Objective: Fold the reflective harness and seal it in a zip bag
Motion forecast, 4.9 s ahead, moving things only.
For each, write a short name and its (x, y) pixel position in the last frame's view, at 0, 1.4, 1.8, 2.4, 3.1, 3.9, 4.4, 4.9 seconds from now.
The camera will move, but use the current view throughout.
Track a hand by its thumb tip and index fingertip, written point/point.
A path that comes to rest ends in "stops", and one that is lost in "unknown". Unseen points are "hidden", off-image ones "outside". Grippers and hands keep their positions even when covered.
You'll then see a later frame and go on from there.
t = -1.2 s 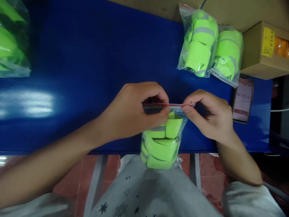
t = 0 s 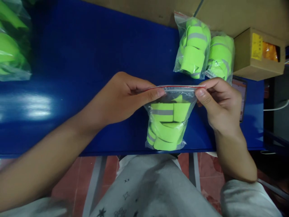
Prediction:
zip bag with folded neon reflective harness: (169, 121) hidden (153, 127) (152, 126) (132, 42) (159, 90) (161, 55) (172, 42)

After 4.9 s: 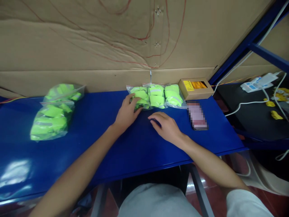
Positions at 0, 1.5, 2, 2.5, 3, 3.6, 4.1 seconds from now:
zip bag with folded neon reflective harness: (139, 98) hidden hidden hidden (159, 94) (158, 96) (158, 96)
zip bag with neon reflective harness: (156, 96) (156, 101) (145, 112) (143, 118) (144, 117) (138, 123) (141, 118)
left hand: (140, 108)/(140, 100) (170, 106)/(174, 103) unknown
right hand: (153, 120)/(147, 119) (172, 98)/(169, 92) (164, 104)/(159, 102) (158, 109)/(155, 105) (158, 110)/(155, 106) (151, 113)/(149, 111) (156, 107)/(156, 110)

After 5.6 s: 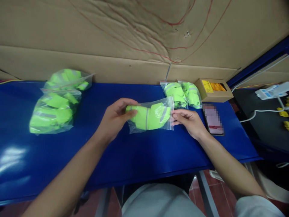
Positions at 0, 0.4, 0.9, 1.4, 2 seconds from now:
left hand: (140, 110)/(137, 105) (149, 118)/(147, 114) (158, 131)/(157, 132) (155, 133)/(155, 137) (146, 124)/(145, 129)
right hand: (173, 115)/(171, 113) (163, 124)/(166, 125) (161, 131)/(161, 130) (160, 134)/(160, 135) (163, 132)/(166, 135)

